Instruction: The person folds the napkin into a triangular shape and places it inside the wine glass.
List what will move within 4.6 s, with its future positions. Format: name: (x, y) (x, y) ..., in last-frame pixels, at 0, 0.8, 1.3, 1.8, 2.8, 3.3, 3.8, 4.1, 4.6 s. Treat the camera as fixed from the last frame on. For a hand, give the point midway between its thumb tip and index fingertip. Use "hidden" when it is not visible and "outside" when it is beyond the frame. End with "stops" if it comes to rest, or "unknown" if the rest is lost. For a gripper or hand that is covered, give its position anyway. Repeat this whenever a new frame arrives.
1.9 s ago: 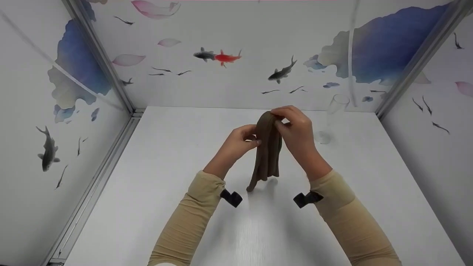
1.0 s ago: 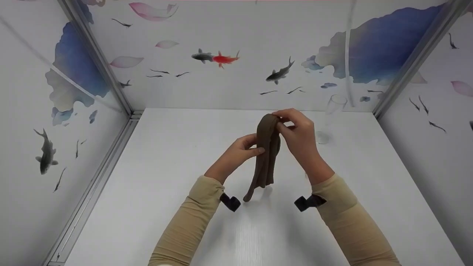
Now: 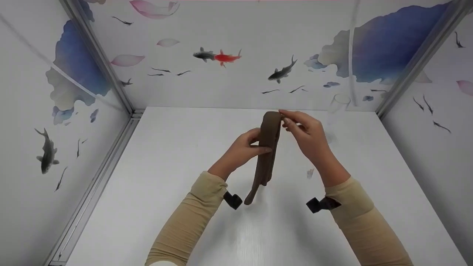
brown cloth napkin: (267, 151) (246, 146) (236, 148) (232, 147) (231, 146) (233, 146) (235, 143) (239, 142) (241, 138)
clear wine glass: (334, 116) (334, 116) (334, 116) (334, 116) (328, 118) (328, 121) (329, 128) (327, 133) (311, 139)
left hand: (275, 142) (252, 136) (241, 138) (236, 137) (236, 136) (238, 136) (241, 132) (244, 132) (247, 127)
right hand: (285, 118) (330, 121) (341, 115) (342, 109) (339, 112) (339, 114) (340, 119) (338, 122) (319, 129)

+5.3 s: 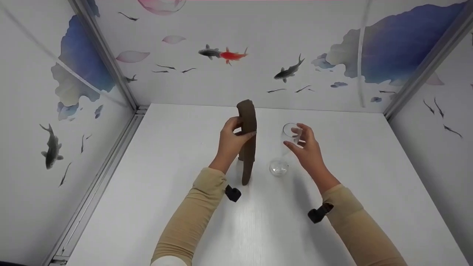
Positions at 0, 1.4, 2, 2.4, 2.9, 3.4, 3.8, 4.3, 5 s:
brown cloth napkin: (248, 137) (244, 130) (252, 130) (256, 131) (258, 133) (260, 132) (269, 123) (287, 105) (301, 83)
clear wine glass: (286, 146) (276, 151) stops
left hand: (255, 126) (251, 121) (257, 123) (263, 130) (263, 141) (261, 147) (266, 149) (267, 148) (269, 136)
right hand: (293, 134) (283, 136) (263, 137) (267, 130) (271, 123) (269, 126) (274, 124) (277, 124) (281, 119)

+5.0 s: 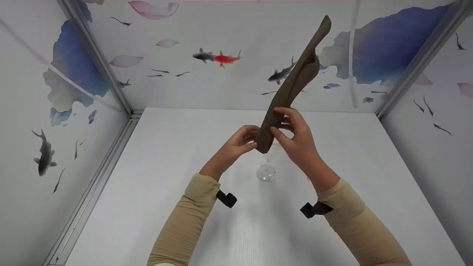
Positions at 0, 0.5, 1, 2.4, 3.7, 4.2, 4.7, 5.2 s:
brown cloth napkin: (293, 84) (296, 75) (296, 76) (303, 89) (298, 89) (294, 96) (300, 97) (303, 98)
left hand: (264, 138) (269, 129) (273, 127) (270, 135) (276, 142) stops

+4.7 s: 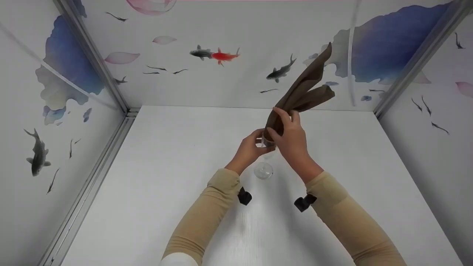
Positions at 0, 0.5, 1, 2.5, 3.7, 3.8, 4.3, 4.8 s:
brown cloth napkin: (300, 95) (302, 97) (300, 99) (295, 104) (296, 100) (296, 101) (299, 101) (295, 104)
right hand: (273, 121) (274, 120) (275, 122) (289, 118) (274, 124) (275, 124) (279, 126) (276, 128)

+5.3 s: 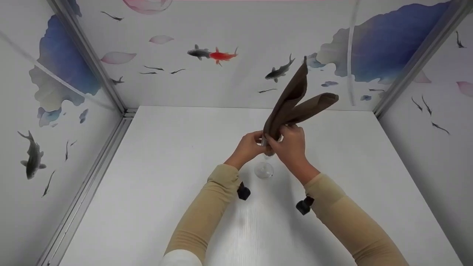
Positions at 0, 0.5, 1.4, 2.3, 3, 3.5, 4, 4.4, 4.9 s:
brown cloth napkin: (289, 109) (291, 108) (282, 100) (278, 107) (280, 108) (286, 105) (285, 103) (287, 105) (286, 107)
right hand: (274, 135) (275, 133) (275, 127) (274, 131) (274, 132) (273, 131) (274, 130) (276, 131) (285, 126)

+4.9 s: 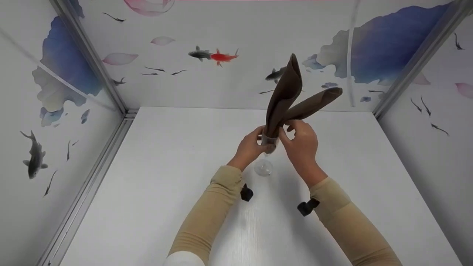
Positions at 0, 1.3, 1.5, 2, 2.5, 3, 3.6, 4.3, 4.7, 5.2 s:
brown cloth napkin: (286, 108) (280, 112) (275, 115) (263, 127) (265, 131) stops
right hand: (285, 127) (279, 127) (277, 127) (269, 131) (266, 135) (268, 135) (264, 138) (263, 137) (271, 135) (283, 139)

